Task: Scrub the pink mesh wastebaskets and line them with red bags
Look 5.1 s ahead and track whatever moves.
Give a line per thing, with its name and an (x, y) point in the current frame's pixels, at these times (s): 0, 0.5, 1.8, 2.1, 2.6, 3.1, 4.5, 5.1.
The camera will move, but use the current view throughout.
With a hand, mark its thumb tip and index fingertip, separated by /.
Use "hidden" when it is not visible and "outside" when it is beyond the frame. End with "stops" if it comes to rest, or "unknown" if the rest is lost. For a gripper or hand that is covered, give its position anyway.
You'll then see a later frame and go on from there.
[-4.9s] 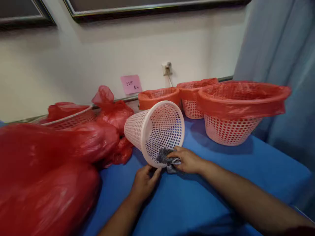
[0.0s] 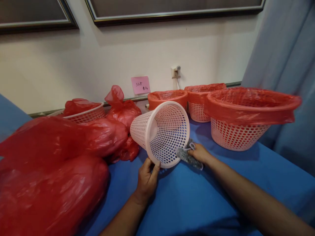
pink mesh wastebasket: (160, 134) (161, 135) (163, 124) (160, 135) (160, 134) (162, 133) (161, 128) (159, 134)
grey scrubbing cloth: (188, 157) (185, 130) (139, 143) (185, 124) (186, 120) (163, 158) (137, 149) (187, 144)
left hand: (159, 163)/(160, 162) (154, 160)/(157, 165) (156, 161)/(150, 155) (158, 161)/(153, 155) (156, 159)/(153, 154) (153, 158)/(151, 155) (155, 161)/(152, 156) (153, 158)/(152, 160)
right hand: (189, 152)/(186, 151) (186, 134)/(187, 125) (157, 150)/(146, 145) (186, 123)/(187, 120) (187, 121)/(190, 112) (173, 176)/(164, 159) (146, 163)/(143, 162) (187, 142)/(185, 139)

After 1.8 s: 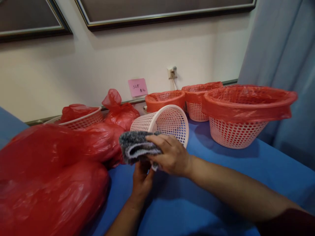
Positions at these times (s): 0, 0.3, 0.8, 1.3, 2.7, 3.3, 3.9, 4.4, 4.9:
pink mesh wastebasket: (161, 126) (159, 137) (159, 136) (161, 135) (159, 129) (158, 136) (159, 130) (159, 133) (158, 137)
grey scrubbing cloth: (137, 146) (184, 124) (184, 120) (163, 160) (135, 153) (186, 145) (163, 170) (154, 167) (187, 136)
left hand: (156, 164)/(150, 157) (157, 163)/(153, 158) (156, 161)/(152, 157) (152, 160)/(150, 157) (155, 163)/(151, 158) (153, 161)/(152, 163) (151, 161)/(154, 163) unknown
right hand: (156, 152)/(144, 148) (185, 123)/(186, 120) (185, 122)/(188, 112) (174, 177)/(164, 161) (145, 167)/(142, 166) (186, 142)/(184, 139) (170, 166)/(166, 152) (168, 169)/(157, 169) (193, 145)/(186, 138)

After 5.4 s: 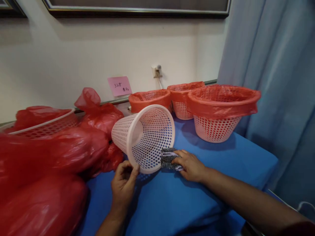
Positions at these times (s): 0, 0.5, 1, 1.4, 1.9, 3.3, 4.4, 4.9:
pink mesh wastebasket: (145, 138) (136, 133) (124, 111) (130, 119) (136, 141) (149, 134) stops
grey scrubbing cloth: (170, 159) (179, 165) (179, 165) (179, 165) (169, 171) (197, 177) stops
red plastic bag: (109, 159) hidden hidden hidden hidden (115, 165) (120, 188) (102, 204)
left hand: (140, 166)/(134, 167) (124, 160)/(116, 161) (117, 150)/(103, 152) (97, 137)/(90, 142) (101, 133)/(102, 139) (123, 175)/(122, 174) (97, 190)/(98, 184) outside
right hand: (181, 171)/(170, 165) (196, 154)/(187, 145) (230, 109)/(230, 105) (230, 109)/(230, 100) (182, 180)/(171, 167) (142, 189)/(138, 174) (145, 206)/(132, 219) (139, 205)/(124, 181)

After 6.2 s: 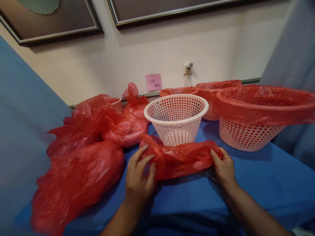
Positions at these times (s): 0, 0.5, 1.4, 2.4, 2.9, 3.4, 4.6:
pink mesh wastebasket: (177, 122) (177, 122) (177, 122) (177, 122) (177, 122) (179, 131) (175, 133)
red plastic bag: (180, 159) (175, 161) (176, 148) (172, 167) (80, 98) (159, 103) (173, 95)
left hand: (158, 165)/(149, 159) (114, 151)/(112, 150) (113, 170)/(107, 165) (135, 155)/(127, 152) unknown
right hand: (210, 150)/(210, 149) (227, 147)/(225, 144) (231, 147)/(229, 145) (229, 148)/(225, 144) (218, 93)/(224, 80) (202, 104)/(206, 81) (196, 104)/(186, 102)

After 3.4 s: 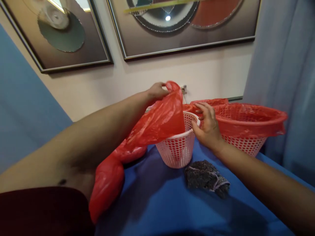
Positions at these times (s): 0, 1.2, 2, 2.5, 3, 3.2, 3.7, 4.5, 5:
pink mesh wastebasket: (177, 144) (173, 146) (173, 146) (173, 146) (173, 146) (173, 146) (169, 147) stops
red plastic bag: (160, 120) (171, 114) (177, 113) (174, 114) (173, 117) (175, 117) (175, 117) (169, 122) (169, 121)
left hand: (173, 96)/(171, 89) (137, 121)/(143, 120) (162, 130)/(165, 121) (167, 131)/(170, 127) (163, 142)/(167, 139) (163, 148)/(166, 145) (150, 141)/(155, 126) (143, 137)/(143, 130) (150, 127)/(147, 134)
right hand: (194, 121)/(195, 105) (190, 121)/(183, 119) (189, 122)/(184, 122) (186, 124)/(182, 125) (194, 133)/(190, 130) (196, 136)/(193, 135) (178, 140)/(171, 130) (191, 139)/(183, 129) (188, 142)/(182, 138)

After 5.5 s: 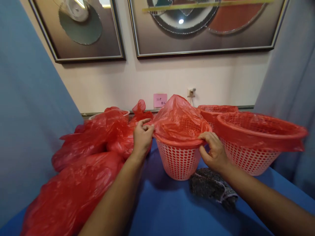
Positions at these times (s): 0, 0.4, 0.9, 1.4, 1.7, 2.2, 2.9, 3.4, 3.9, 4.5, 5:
red plastic bag: (180, 122) (179, 125) (178, 126) (178, 125) (179, 124) (180, 125) (182, 127) (186, 129) stops
left hand: (156, 126)/(153, 121) (154, 141)/(151, 137) (150, 141)/(147, 139) (154, 139)/(152, 137) (154, 140)/(149, 137) (161, 141)/(155, 133) (165, 137)/(171, 141) (160, 146)/(162, 146) (160, 138)/(155, 134) (155, 138)/(151, 136) (168, 132)/(164, 128)
right hand: (201, 145)/(197, 142) (202, 145)/(198, 136) (183, 150)/(177, 149) (177, 165)/(171, 155) (182, 146)/(175, 140) (186, 147)/(178, 136) (187, 149)/(172, 142) (195, 150)/(190, 141) (191, 158)/(186, 157) (177, 146)/(174, 138) (177, 145)/(175, 143)

